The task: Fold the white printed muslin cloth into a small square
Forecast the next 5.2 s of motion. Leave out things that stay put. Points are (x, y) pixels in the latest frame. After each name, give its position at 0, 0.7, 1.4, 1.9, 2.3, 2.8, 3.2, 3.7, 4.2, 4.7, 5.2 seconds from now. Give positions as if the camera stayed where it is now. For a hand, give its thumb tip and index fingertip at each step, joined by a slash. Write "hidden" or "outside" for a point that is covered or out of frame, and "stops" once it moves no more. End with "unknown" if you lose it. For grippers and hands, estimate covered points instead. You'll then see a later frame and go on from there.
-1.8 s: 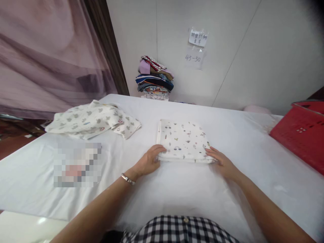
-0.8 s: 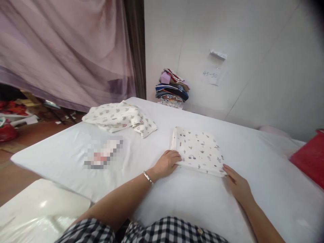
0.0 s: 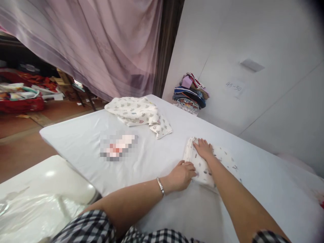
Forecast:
folded white printed muslin cloth: (213, 161) (211, 164) (212, 166) (213, 164) (212, 164) (246, 123) (205, 162) (208, 163) (209, 165) stops
left hand: (191, 180)/(198, 179) (199, 189)/(199, 181) (186, 167)/(191, 159) (192, 154)/(184, 148) (201, 142)/(196, 146) (211, 123)/(210, 105) (182, 164)/(184, 162) (175, 165)/(179, 158) (181, 175)/(177, 169) (178, 173)/(177, 176) (177, 174)/(176, 177)
right hand: (195, 142)/(198, 137) (197, 139)/(198, 137) (223, 153)/(225, 150) unknown

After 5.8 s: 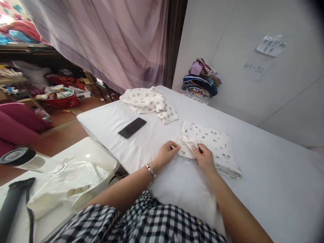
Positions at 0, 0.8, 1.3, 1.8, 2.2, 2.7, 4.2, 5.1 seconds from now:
left hand: (179, 147)/(177, 150) (180, 152)/(182, 152) (180, 149)/(177, 153) (180, 144)/(179, 147) (181, 150)/(179, 153) (178, 149)/(177, 152) (185, 145)/(176, 153) (215, 151)/(214, 151)
right hand: (193, 147)/(194, 152) (189, 150)/(189, 150) (195, 146)/(195, 151) (196, 144)/(199, 152) (200, 142)/(202, 147) (192, 150)/(188, 146) (239, 172)/(231, 161) (242, 166)/(238, 162)

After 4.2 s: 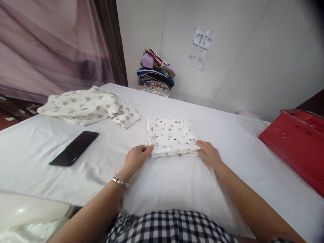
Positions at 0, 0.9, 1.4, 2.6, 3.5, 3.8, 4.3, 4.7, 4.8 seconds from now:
left hand: (153, 146)/(146, 157) (181, 141)/(181, 141) (192, 143)/(191, 145) (194, 144)/(194, 141) (196, 139)/(194, 141) (196, 140)/(194, 143) (195, 141)/(193, 144) (196, 140)/(194, 144) (194, 132)/(192, 134)
right hand: (203, 149)/(196, 143) (204, 144)/(201, 141) (205, 144)/(204, 142) (203, 145)/(199, 144) (198, 145)/(197, 143) (197, 145)/(196, 145) (195, 144)/(196, 143) (196, 142)/(196, 140) (196, 141)/(196, 140)

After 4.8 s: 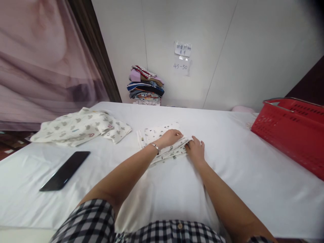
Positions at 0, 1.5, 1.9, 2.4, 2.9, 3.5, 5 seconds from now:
folded white printed muslin cloth: (162, 142) (166, 147) (167, 147) (167, 143) (168, 145) (169, 147) (168, 149)
left hand: (182, 136)/(181, 138) (179, 131)/(174, 125) (178, 131)/(174, 127) (184, 155)/(184, 144) (179, 149)/(178, 149) (181, 150)/(178, 151) (178, 161)/(186, 153)
right hand: (187, 144)/(188, 143) (193, 149)/(192, 150) (197, 151)/(197, 153) (195, 152)/(192, 152) (196, 155)/(194, 156) (189, 156)/(188, 157) (187, 163)/(184, 164)

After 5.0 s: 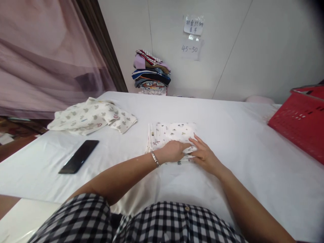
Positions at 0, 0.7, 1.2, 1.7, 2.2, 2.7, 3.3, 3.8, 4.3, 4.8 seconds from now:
folded white printed muslin cloth: (173, 141) (175, 143) (173, 143) (174, 143) (175, 144) (175, 146) (174, 143) (175, 143) (174, 144) (179, 146)
left hand: (182, 154)/(192, 147) (184, 163)/(190, 150) (183, 153)/(185, 148) (184, 151)/(184, 146) (175, 124)/(172, 120) (176, 126)/(173, 125) (187, 154)/(191, 144) (189, 156)/(189, 155) (192, 163)/(193, 155) (173, 166)/(182, 160)
right hand: (192, 157)/(189, 157) (205, 158)/(201, 157) (204, 159)/(201, 155) (188, 159)/(184, 155) (188, 157)/(184, 155) (190, 163)/(185, 161) (204, 178)/(194, 170) (207, 162)/(208, 153) (207, 160)/(206, 152) (213, 165)/(212, 155)

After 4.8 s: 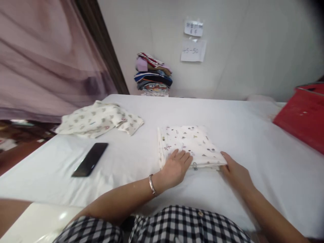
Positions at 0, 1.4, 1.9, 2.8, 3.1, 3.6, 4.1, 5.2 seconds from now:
folded white printed muslin cloth: (187, 146) (187, 147) (188, 149) (187, 132) (189, 131) (189, 132) (186, 132) (181, 130)
left hand: (184, 165)/(193, 158) (173, 145)/(168, 136) (166, 137)/(162, 135) (168, 129)/(169, 131) (168, 128)/(170, 131) (164, 127)/(172, 130) (168, 126)/(172, 130) (166, 134)/(159, 126)
right hand: (222, 163)/(220, 153) (203, 139)/(204, 133) (206, 138)/(206, 138) (184, 126)/(185, 120) (174, 137)/(175, 129) (168, 125)/(170, 120) unknown

